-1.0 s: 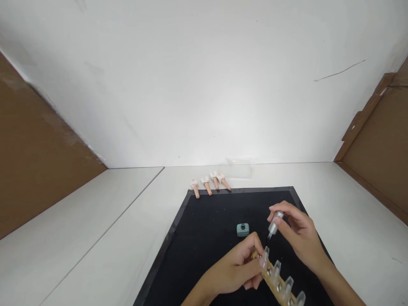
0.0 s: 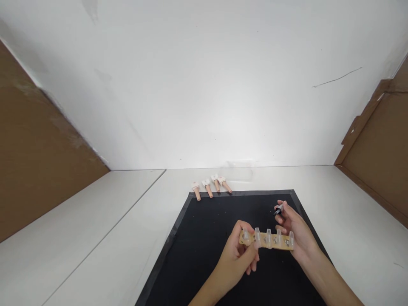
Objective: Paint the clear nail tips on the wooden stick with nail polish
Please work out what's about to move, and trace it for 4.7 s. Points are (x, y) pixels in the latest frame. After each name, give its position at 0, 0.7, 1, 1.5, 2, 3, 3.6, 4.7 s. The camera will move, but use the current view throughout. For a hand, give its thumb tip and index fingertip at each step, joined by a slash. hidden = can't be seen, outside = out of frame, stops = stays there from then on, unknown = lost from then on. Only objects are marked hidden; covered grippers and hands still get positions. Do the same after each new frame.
wooden stick with clear nail tips: (268, 241) (267, 252) (270, 260) (274, 267) (274, 269) (271, 263) (268, 259) (268, 261)
silver nail polish brush cap: (279, 210) (279, 209) (290, 216) (280, 241) (273, 243) (283, 217) (274, 235) (268, 240)
left hand: (263, 238)/(251, 238) (265, 248)/(252, 245) (267, 260)/(257, 252) (267, 267)/(261, 258) (265, 271)/(262, 260) (265, 263)/(257, 255) (263, 258)/(256, 252) (261, 262)/(255, 255)
right hand: (281, 198)/(279, 204) (281, 197)/(278, 200) (285, 203)/(287, 213) (263, 233)/(279, 243) (259, 234)/(274, 243) (279, 211)/(281, 219) (266, 235)/(267, 237) (259, 239)/(262, 243)

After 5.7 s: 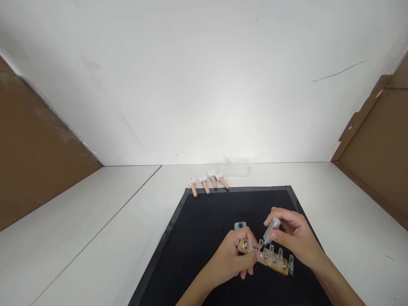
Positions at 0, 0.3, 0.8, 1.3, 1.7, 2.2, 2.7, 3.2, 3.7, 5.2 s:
wooden stick with clear nail tips: (266, 258) (267, 258) (266, 260) (265, 260) (266, 261) (267, 262) (268, 263) (269, 263) (270, 262) (264, 271)
silver nail polish brush cap: (271, 230) (269, 228) (270, 227) (270, 224) (270, 231) (271, 226) (272, 225) (274, 224) (274, 233) (271, 239)
left hand: (260, 257)/(254, 250) (261, 257)/(253, 249) (259, 259)/(253, 249) (264, 257)/(252, 248) (265, 257)/(251, 248) (265, 261)/(252, 251) (264, 263)/(255, 254) (259, 265)/(257, 257) (260, 263)/(258, 257) (256, 257)/(250, 254)
right hand: (262, 231)/(263, 232) (260, 227)/(263, 228) (263, 223)/(264, 226) (265, 220)/(265, 221) (266, 228)/(265, 228) (267, 220)/(267, 225) (266, 216)/(272, 230) (267, 216)/(278, 232) (265, 222)/(278, 237) (271, 237)/(267, 238)

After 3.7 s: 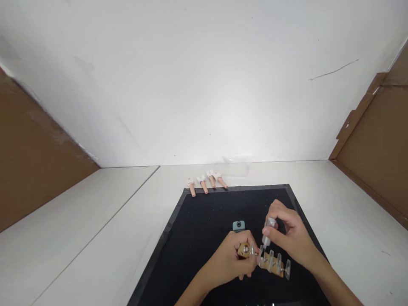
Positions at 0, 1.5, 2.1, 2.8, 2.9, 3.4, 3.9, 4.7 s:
wooden stick with clear nail tips: (265, 261) (259, 270) (261, 272) (257, 271) (260, 270) (262, 268) (264, 265) (262, 259)
silver nail polish brush cap: (268, 232) (265, 238) (270, 233) (271, 224) (269, 232) (268, 238) (267, 234) (267, 206)
left hand: (255, 263)/(254, 256) (250, 257)/(245, 254) (251, 257)/(244, 253) (248, 256)/(242, 253) (250, 256)/(244, 252) (257, 255)/(248, 251) (259, 263)/(251, 251) (255, 262)/(247, 259)
right hand: (259, 222)/(273, 237) (265, 237)/(261, 238) (271, 230)/(266, 232) (270, 221)/(269, 228) (270, 229)/(266, 233) (265, 234)/(267, 240) (258, 229)/(271, 242) (265, 205)/(261, 204)

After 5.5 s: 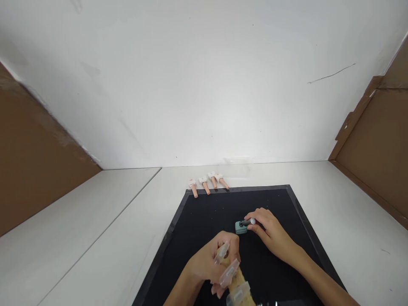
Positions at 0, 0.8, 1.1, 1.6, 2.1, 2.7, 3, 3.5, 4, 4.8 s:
wooden stick with clear nail tips: (238, 287) (251, 297) outside outside (256, 275) (262, 270) stops
silver nail polish brush cap: (249, 222) (247, 216) (249, 214) (247, 216) (279, 213) (265, 240) (270, 238) (267, 242) (266, 233) (265, 228)
left hand: (228, 278)/(230, 270) (246, 294)/(242, 273) (245, 305)/(244, 282) (245, 302)/(243, 279) (251, 265)/(243, 256) (254, 266)/(248, 253) (257, 265)/(249, 254) (254, 265)/(250, 254) stops
right hand: (248, 223)/(243, 224) (241, 217)/(238, 217) (243, 216)/(240, 215) (241, 217)/(239, 217) (276, 214)/(265, 211) (261, 242)/(257, 246) (265, 241)/(260, 244) (260, 243)/(259, 246) (257, 234)/(261, 241) (256, 230)/(260, 238)

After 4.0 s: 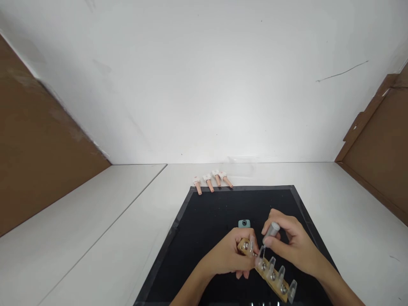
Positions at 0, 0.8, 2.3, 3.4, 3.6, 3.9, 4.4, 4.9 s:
silver nail polish brush cap: (270, 235) (270, 230) (274, 229) (278, 225) (270, 241) (273, 238) (272, 228) (272, 236)
left hand: (258, 267)/(254, 255) (257, 267)/(255, 256) (257, 254)/(249, 248) (258, 260)/(250, 251) (262, 265)/(252, 252) (266, 271)/(255, 255) (263, 271)/(256, 257) (260, 271)/(259, 262)
right hand: (261, 236)/(265, 242) (260, 231)/(265, 239) (269, 233)/(264, 233) (267, 230)/(268, 232) (264, 238)/(266, 242) (265, 239)/(264, 240) (263, 230)/(264, 236) (263, 236)/(266, 243)

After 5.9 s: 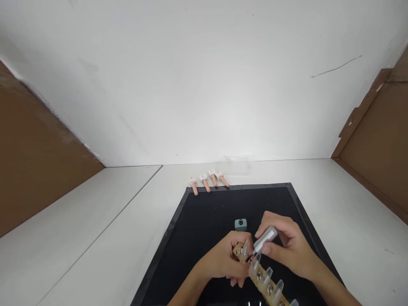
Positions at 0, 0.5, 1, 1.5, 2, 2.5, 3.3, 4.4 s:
wooden stick with clear nail tips: (262, 281) (259, 283) (261, 281) (262, 263) (262, 261) (261, 260) stops
silver nail polish brush cap: (265, 240) (264, 228) (268, 228) (273, 235) (269, 237) (268, 227) (271, 233) (271, 229)
left hand: (257, 278)/(251, 262) (256, 277)/(247, 263) (258, 279)/(249, 263) (257, 263)/(249, 252) (252, 259)/(249, 251) stops
right hand: (260, 240)/(255, 239) (261, 229)/(256, 230) (260, 232)/(256, 234) (269, 231)/(269, 239) (258, 235)/(265, 242) (260, 222)/(264, 232) (264, 230)/(267, 238) (259, 228)/(264, 239)

